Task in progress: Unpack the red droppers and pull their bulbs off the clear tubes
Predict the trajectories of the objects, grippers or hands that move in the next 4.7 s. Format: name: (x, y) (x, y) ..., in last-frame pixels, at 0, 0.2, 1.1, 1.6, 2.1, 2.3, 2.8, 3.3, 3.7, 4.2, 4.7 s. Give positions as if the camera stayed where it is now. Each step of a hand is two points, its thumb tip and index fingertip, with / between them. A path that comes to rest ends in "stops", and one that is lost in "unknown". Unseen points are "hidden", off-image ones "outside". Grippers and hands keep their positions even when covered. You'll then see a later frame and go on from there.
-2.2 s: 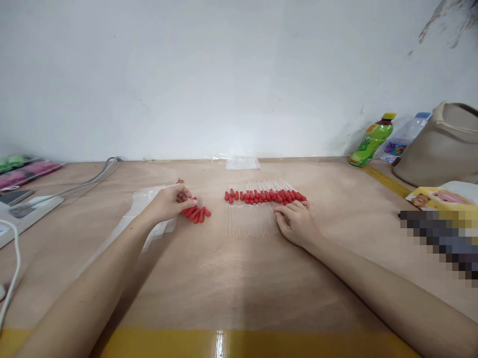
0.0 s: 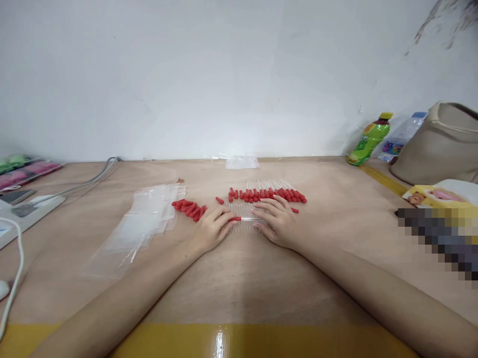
red rubber bulb: (236, 219) (238, 220) (240, 229) (236, 233) (207, 193) hidden hidden hidden hidden hidden hidden
clear dropper tube: (251, 219) (250, 221) (249, 229) (248, 233) (268, 201) (269, 207) hidden hidden hidden hidden hidden
red rubber bulb: hidden hidden hidden (231, 191) (231, 191) (231, 191) (231, 191) (232, 190) (232, 209) (237, 223) (243, 227)
clear dropper tube: hidden hidden hidden hidden hidden hidden hidden hidden (249, 201) (251, 224) (250, 228)
left hand: (234, 222)/(237, 217) (239, 225)/(242, 216) (239, 233)/(245, 228) (235, 234)/(240, 231) (208, 196)/(211, 192) (214, 199)/(212, 197) (232, 189)/(224, 192) (235, 187)/(229, 192) (229, 211)/(224, 210) (237, 226)/(236, 219) (245, 230)/(249, 223)
right hand: (256, 223)/(252, 214) (255, 221)/(250, 218) (252, 232)/(244, 229) (260, 233)/(247, 230) (272, 206)/(267, 200) (272, 207)/(269, 208) (264, 216)/(262, 214) (258, 224)/(261, 215) (263, 215)/(263, 196) (254, 224)/(250, 221) (252, 227)/(246, 223)

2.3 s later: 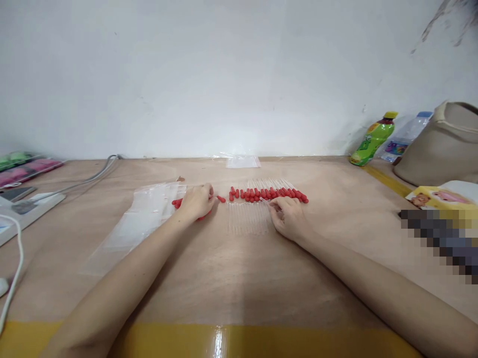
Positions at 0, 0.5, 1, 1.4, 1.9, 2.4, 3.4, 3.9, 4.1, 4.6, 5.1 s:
red rubber bulb: (232, 190) (232, 190) (232, 189) (232, 209) (238, 222) (243, 227) (240, 230) hidden hidden hidden hidden
clear dropper tube: hidden hidden hidden (250, 201) (252, 223) (251, 228) (251, 230) (268, 205) (271, 208) hidden hidden
left hand: (215, 198)/(212, 196) (233, 189)/(225, 192) (236, 186)/(229, 191) (229, 210)/(225, 209) (237, 225)/(236, 219) (245, 230)/(250, 223) (242, 233)/(246, 230) unknown
right hand: (273, 207)/(270, 208) (265, 216)/(263, 214) (259, 224)/(262, 215) (264, 215)/(265, 196) (255, 224)/(251, 220) (252, 227)/(247, 223) (259, 231)/(251, 231) (273, 210)/(267, 205) (274, 209)/(271, 210) (267, 214)/(266, 212) (261, 218)/(265, 213)

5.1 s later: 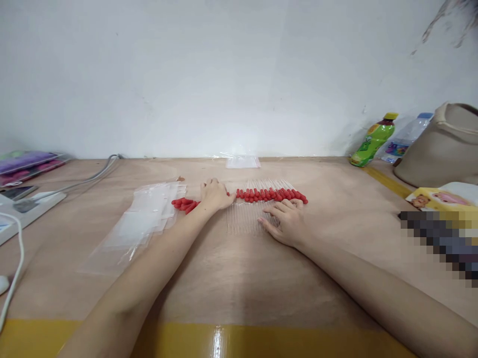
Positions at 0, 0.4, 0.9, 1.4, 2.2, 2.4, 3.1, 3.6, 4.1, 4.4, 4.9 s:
red rubber bulb: (228, 194) (228, 196) (230, 221) (235, 222) (240, 228) (240, 229) (222, 214) hidden hidden hidden hidden
clear dropper tube: hidden hidden (249, 218) (251, 223) (250, 228) (249, 229) (273, 217) (255, 206) hidden hidden hidden
left hand: (234, 193)/(225, 195) (231, 193)/(223, 195) (231, 220)/(225, 220) (240, 226)/(241, 217) (242, 232)/(247, 227) (241, 232)/(246, 228) (224, 213)/(225, 212) (210, 195)/(212, 195) (224, 194)/(221, 197) (237, 189)/(231, 192) (231, 188)/(227, 190)
right hand: (261, 219)/(264, 213) (263, 215)/(266, 214) (261, 221)/(258, 205) (254, 222)/(251, 222) (253, 231)/(247, 230) (253, 231)/(247, 230) (272, 218)/(266, 216) (260, 209)/(258, 210) (236, 225)/(244, 221) (241, 223)/(249, 219) (266, 217)/(264, 210)

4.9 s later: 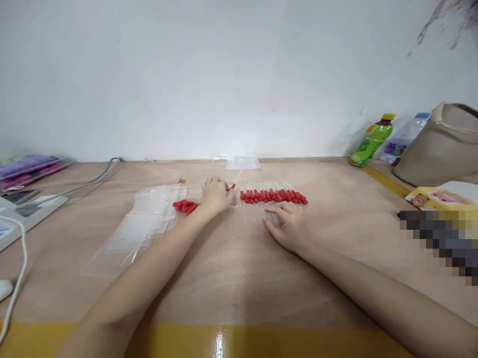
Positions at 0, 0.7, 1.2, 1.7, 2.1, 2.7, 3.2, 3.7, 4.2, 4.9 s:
red rubber bulb: (232, 188) (235, 225) (240, 230) (239, 235) (236, 238) (205, 191) hidden hidden hidden hidden
clear dropper tube: (240, 175) (250, 226) (248, 231) (248, 235) (247, 237) (253, 205) (244, 213) hidden hidden hidden
red rubber bulb: hidden (242, 196) (242, 196) (242, 196) (242, 196) (242, 196) (242, 196) (242, 196) (243, 196) (228, 217)
left hand: (232, 190)/(227, 192) (238, 230)/(240, 218) (243, 232)/(247, 230) (238, 236)/(243, 236) (237, 241)/(240, 240) (206, 193)/(207, 186) (212, 195)/(208, 200) (232, 189)/(227, 191) (244, 193)/(238, 199) (224, 219)/(223, 219)
right hand: (267, 218)/(265, 211) (254, 226)/(248, 225) (252, 232)/(245, 231) (253, 236)/(245, 235) (258, 239)/(248, 236) (260, 210)/(256, 209) (246, 217)/(246, 217) (232, 234)/(241, 224) (241, 228)/(247, 218) (255, 227)/(251, 206)

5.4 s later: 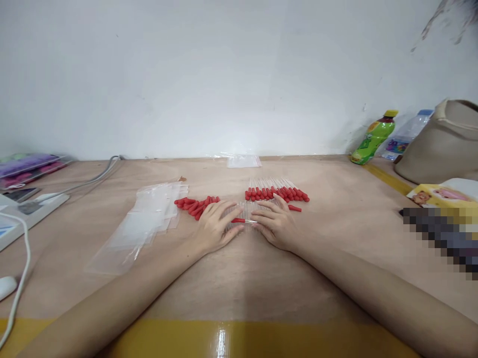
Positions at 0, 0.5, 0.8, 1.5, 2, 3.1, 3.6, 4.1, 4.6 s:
red rubber bulb: (238, 221) (243, 225) (241, 228) (215, 198) hidden hidden hidden hidden hidden
clear dropper tube: (252, 223) (251, 226) (250, 228) (266, 207) (266, 209) hidden hidden hidden hidden
red rubber bulb: hidden hidden (249, 192) (249, 192) (249, 192) (247, 190) (234, 214) (239, 222) (245, 226)
clear dropper tube: hidden hidden hidden hidden hidden hidden (248, 207) (251, 223) (252, 227)
left hand: (241, 226)/(243, 210) (243, 229)/(249, 224) (242, 231)/(246, 226) (210, 197)/(213, 197) (203, 193)/(199, 192) (251, 190)/(245, 196) (229, 219)/(229, 216) (244, 230)/(247, 215) (245, 229)/(251, 222)
right hand: (254, 224)/(249, 220) (252, 226)/(245, 225) (254, 229)/(249, 230) (272, 210)/(267, 205) (270, 210)/(266, 210) (257, 218)/(258, 210) (258, 223)/(254, 203) (255, 223)/(249, 220) (252, 226)/(246, 225)

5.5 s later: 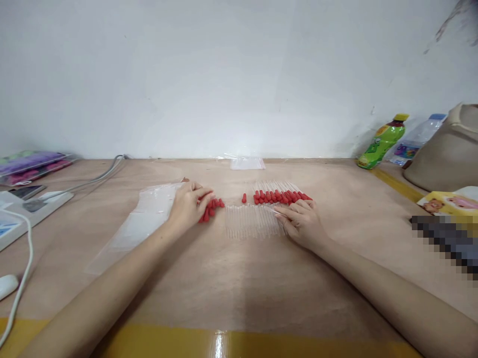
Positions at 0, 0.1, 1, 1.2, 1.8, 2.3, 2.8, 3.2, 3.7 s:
red rubber bulb: (244, 199) (244, 199) (244, 199) (245, 196) (240, 227) (246, 231) (245, 238) (242, 238) (195, 187)
clear dropper tube: hidden hidden hidden (248, 184) (258, 226) (255, 231) (253, 238) (253, 239) (283, 206)
left hand: (212, 194)/(212, 194) (208, 188)/(206, 186) (252, 197)/(240, 202) (246, 193)/(239, 200) (238, 229)/(234, 228) (246, 235)/(250, 228) (245, 239)/(250, 235) (240, 240)/(244, 237) (206, 188)/(202, 184)
right hand: (281, 214)/(276, 210) (282, 213)/(277, 208) (275, 215)/(276, 213) (280, 212)/(279, 212) (262, 229)/(258, 220) (256, 236)/(251, 227) (258, 240)/(250, 239) (266, 240)/(256, 238) (291, 212)/(287, 207)

